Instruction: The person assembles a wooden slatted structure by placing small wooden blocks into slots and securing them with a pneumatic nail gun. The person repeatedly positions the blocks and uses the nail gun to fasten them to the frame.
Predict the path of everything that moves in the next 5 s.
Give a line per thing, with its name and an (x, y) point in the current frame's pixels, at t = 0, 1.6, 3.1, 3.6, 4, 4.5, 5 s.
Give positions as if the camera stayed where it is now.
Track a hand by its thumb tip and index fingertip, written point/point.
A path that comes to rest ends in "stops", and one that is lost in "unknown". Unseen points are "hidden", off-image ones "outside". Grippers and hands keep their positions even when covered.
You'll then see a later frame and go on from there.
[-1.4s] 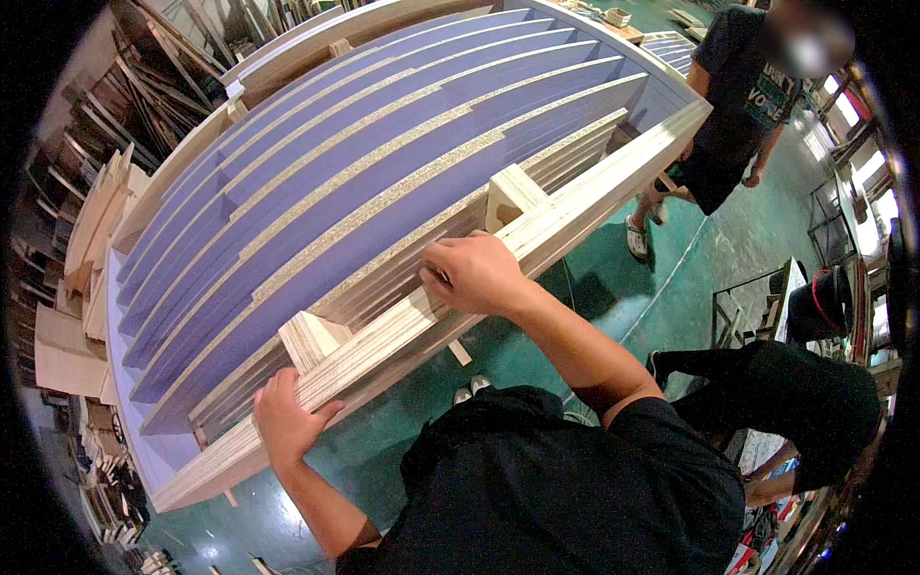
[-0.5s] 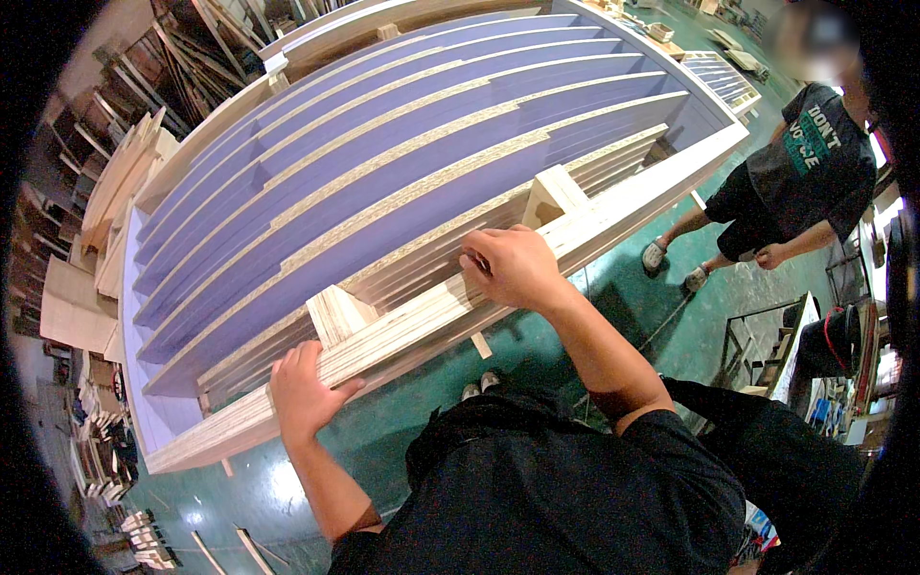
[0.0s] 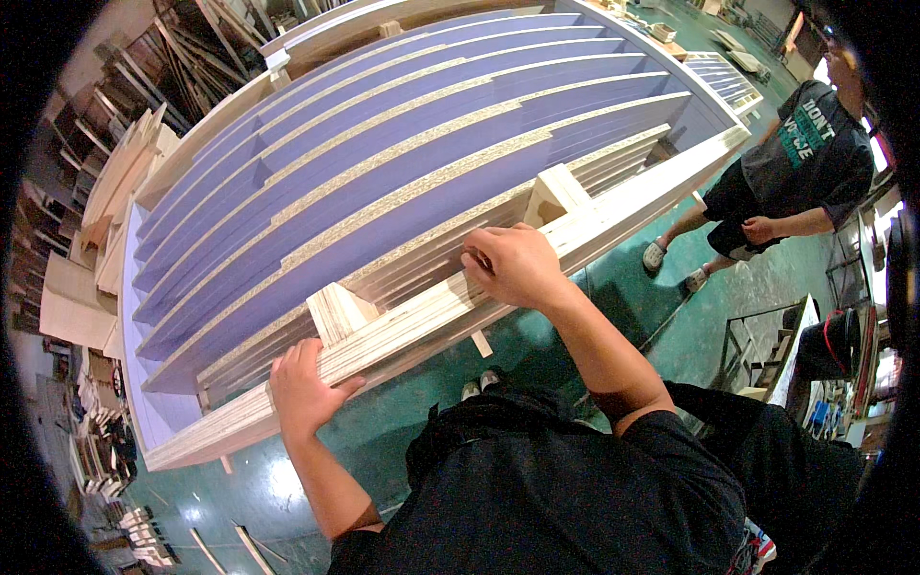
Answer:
left hand: (362, 383)/(322, 350) (334, 351)/(320, 315) (369, 365)/(354, 297) (367, 362)/(367, 290) (369, 363)/(359, 292) (363, 357)/(352, 290) (366, 361)/(355, 299)
right hand: (470, 257)/(482, 254) (426, 285)/(437, 273) (444, 290)/(449, 275) (447, 290)/(453, 278) stops

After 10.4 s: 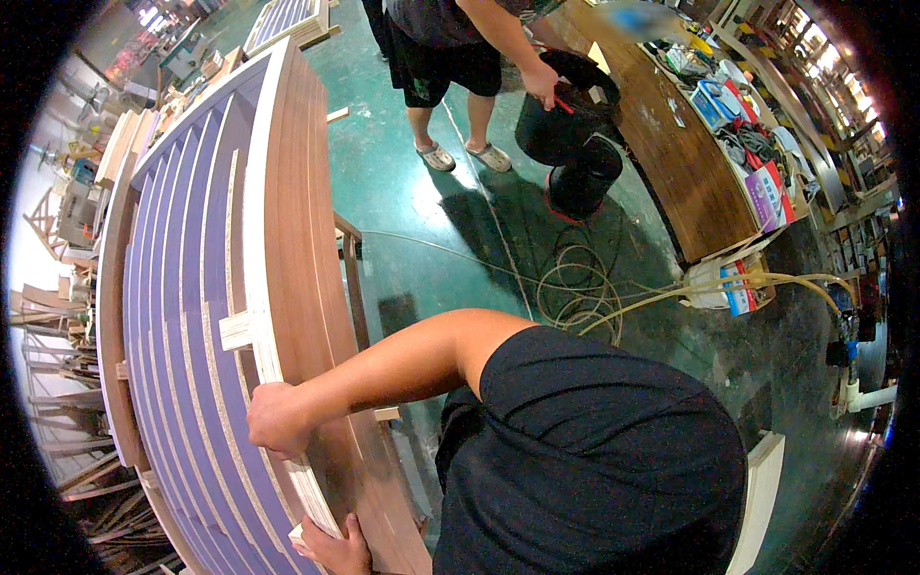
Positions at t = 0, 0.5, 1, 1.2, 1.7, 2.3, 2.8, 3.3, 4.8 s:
left hand: (355, 517)/(298, 512) (355, 515)/(306, 513) (357, 514)/(302, 512) (360, 522)/(311, 521) (381, 488)/(335, 481) (376, 495)/(330, 488) (361, 508)/(307, 500) (361, 515)/(295, 502) (387, 478)/(341, 468)
right hand: (287, 449)/(284, 434) (286, 448)/(284, 434) (290, 447)/(285, 435) (291, 450)/(288, 439) (308, 408)/(310, 395) (304, 411)/(309, 397) (317, 427)/(308, 416) (304, 447)/(299, 428) (332, 387)/(335, 374)

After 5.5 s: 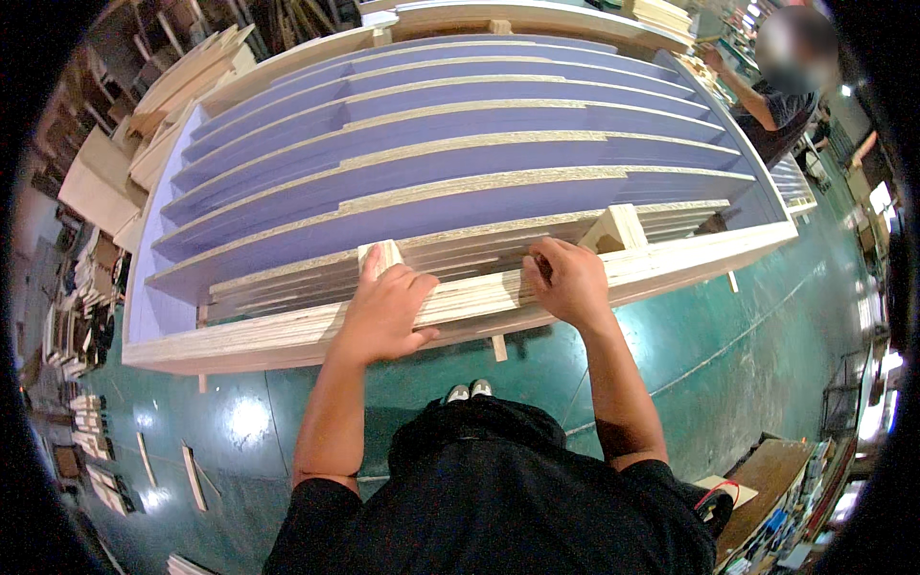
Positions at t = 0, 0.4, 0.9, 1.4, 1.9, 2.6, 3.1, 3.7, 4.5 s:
right hand: (530, 260)/(540, 260) (530, 259)/(540, 258) (529, 256)/(537, 254) outside/(647, 559) outside (548, 240)/(551, 229) (526, 247)/(545, 246) (530, 248)/(542, 246) (604, 94)/(601, 39)

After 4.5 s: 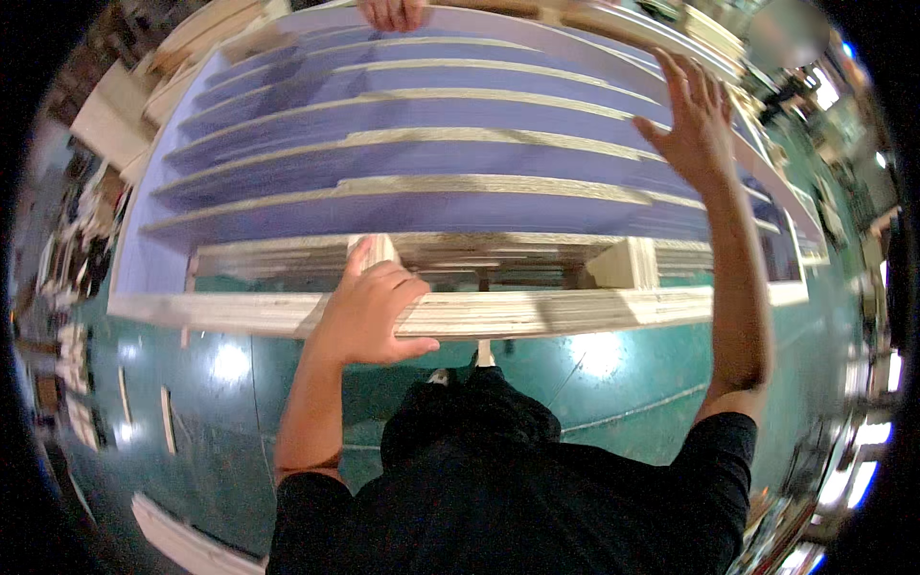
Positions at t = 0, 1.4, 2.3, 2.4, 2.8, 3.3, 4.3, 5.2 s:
long thin purple strip: (553, 55) (493, 216) (497, 218) (500, 219) (500, 219) (497, 230) (505, 227) (505, 228)
left hand: (434, 345)/(425, 292) (453, 229)/(451, 215) (396, 259)/(400, 241) (400, 259)/(403, 241) (407, 256)/(410, 238) (417, 252)/(423, 239) stops
right hand: (648, 118)/(658, 58) (591, 233)/(599, 214) (546, 245)/(541, 232) (549, 248)/(543, 233) (553, 247)/(548, 232) (564, 248)/(563, 232) stops

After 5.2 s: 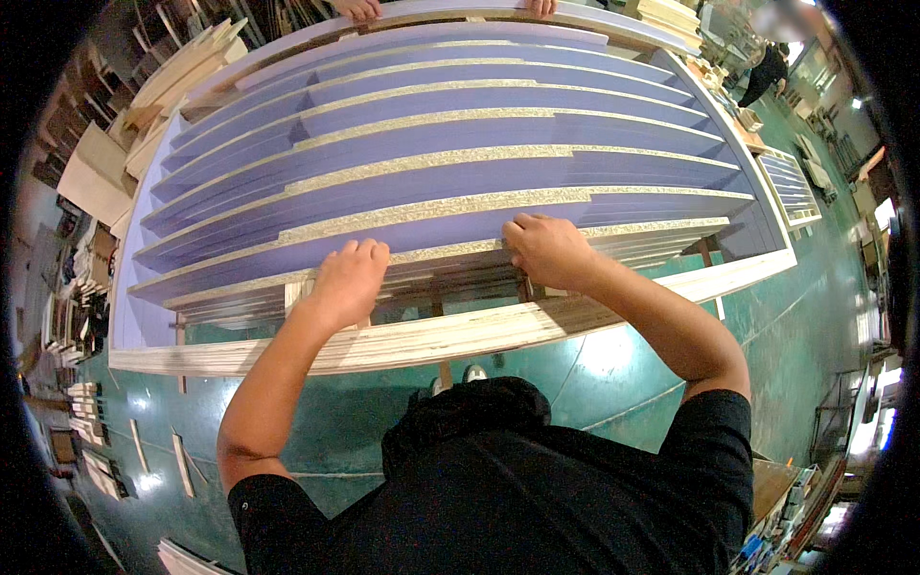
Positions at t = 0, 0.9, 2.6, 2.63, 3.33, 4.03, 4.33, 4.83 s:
long thin purple strip: hidden (393, 71) (441, 205) (445, 206) (428, 212) (398, 205) stops
left hand: (367, 276)/(372, 263) (395, 181)/(378, 136) (441, 222)/(426, 197) (445, 221)/(429, 196) (484, 215)/(497, 167) (319, 232)/(317, 205) (288, 235)/(282, 209) (276, 244)/(269, 229)
right hand: (518, 256)/(516, 239) (507, 152)/(497, 110) (555, 216)/(547, 185) (562, 217)/(553, 185) (552, 208)/(551, 190) (543, 217)/(546, 190) (543, 218)/(550, 193) (540, 218)/(539, 190)

